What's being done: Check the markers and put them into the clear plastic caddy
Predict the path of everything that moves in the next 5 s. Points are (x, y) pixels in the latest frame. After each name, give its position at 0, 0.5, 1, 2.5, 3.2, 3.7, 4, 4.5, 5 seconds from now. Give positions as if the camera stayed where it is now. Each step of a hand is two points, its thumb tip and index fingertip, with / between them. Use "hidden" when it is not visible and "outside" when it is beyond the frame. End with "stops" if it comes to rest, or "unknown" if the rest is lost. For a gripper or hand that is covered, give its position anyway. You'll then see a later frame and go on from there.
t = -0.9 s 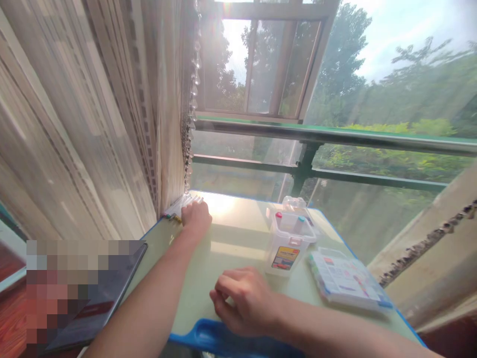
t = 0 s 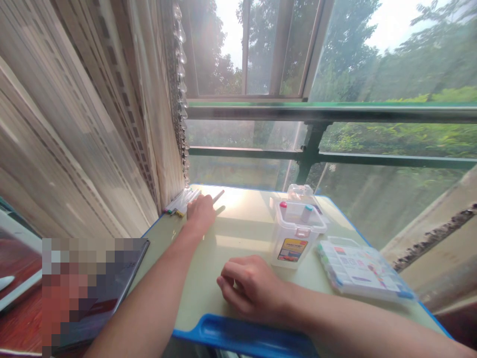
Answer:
white marker with red end: (214, 200) (229, 184) (248, 183) (300, 215) (296, 213) (295, 210) stops
left hand: (208, 207)/(212, 207) (225, 196)/(229, 190) (241, 193)/(246, 187) (272, 222)/(278, 214) (272, 216)/(270, 208) (270, 210)/(267, 205) stops
right hand: (222, 284)/(235, 297) (224, 284)/(230, 293) (226, 283)/(228, 295) (332, 216)/(331, 207) (330, 220)/(333, 209) (334, 221)/(333, 206) (334, 220)/(330, 204) (334, 221)/(327, 208) (332, 221)/(330, 210)

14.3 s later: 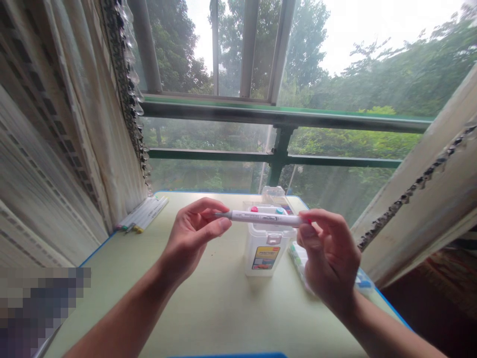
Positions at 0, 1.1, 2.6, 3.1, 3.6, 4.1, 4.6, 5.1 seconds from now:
right hand: (303, 227)/(301, 219) (300, 229)/(297, 221) (300, 229)/(296, 220) (298, 229)/(296, 217) (299, 228)/(295, 224) (292, 234)/(297, 219) (297, 236)/(301, 218) (303, 237)/(305, 222)

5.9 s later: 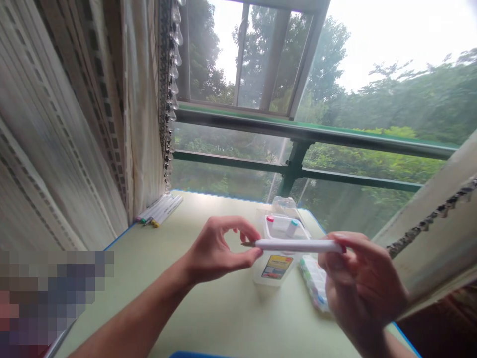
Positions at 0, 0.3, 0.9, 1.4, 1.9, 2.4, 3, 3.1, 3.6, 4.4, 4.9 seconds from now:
white marker with red end: (293, 245) (288, 253) (247, 214) (253, 239) (249, 229) (240, 212) (243, 212) (243, 212) (244, 212) (246, 215) (242, 204)
clear plastic caddy: (280, 254) (280, 254) (267, 225) (268, 225) (272, 231) (266, 242) (267, 244) stops
left hand: (260, 250)/(261, 246) (259, 253)/(265, 253) (249, 225)/(246, 221) (252, 237)/(255, 227) (248, 228)/(249, 223) (241, 218)/(240, 215) (241, 217)/(241, 218) (241, 218)/(241, 218) (242, 218)/(242, 218) (243, 218)/(243, 217) (241, 216)/(239, 214)
right hand: (326, 253)/(336, 238) (314, 268)/(324, 246) (254, 243)/(278, 212) (257, 246)/(273, 220) (256, 257)/(262, 232) (255, 270)/(256, 244) (255, 276)/(252, 242) (255, 276)/(252, 242) (254, 276)/(253, 244) (259, 278)/(262, 223) (273, 293)/(263, 245)

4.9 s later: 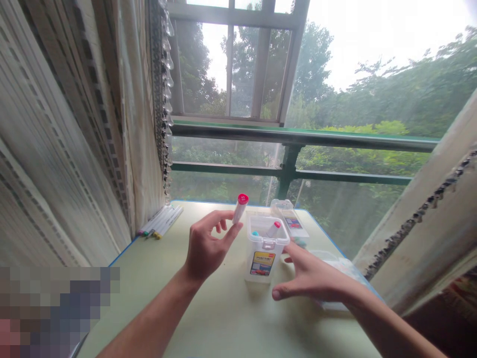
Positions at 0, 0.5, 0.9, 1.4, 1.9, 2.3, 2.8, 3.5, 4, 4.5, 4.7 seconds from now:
white marker with red end: (239, 211) (236, 198) (246, 200) (238, 209) (296, 162) (270, 189) (258, 207) (261, 218) (261, 222) (265, 227) (265, 229)
left hand: (239, 223)/(238, 221) (236, 221)/(239, 217) (234, 218)/(239, 210) (233, 219)/(235, 211) (227, 223)/(229, 214) (257, 244)/(246, 224) (266, 258)/(247, 236) (267, 268)/(247, 244) stops
right hand: (275, 296)/(263, 250) (284, 270)/(283, 251) (295, 218)/(299, 216) (244, 207)/(241, 204) (285, 163)/(287, 171) (263, 195)/(269, 197) (256, 223)/(257, 222) (264, 230)/(260, 227) (264, 225)/(260, 225) (271, 225)/(265, 225) (269, 226)/(267, 226)

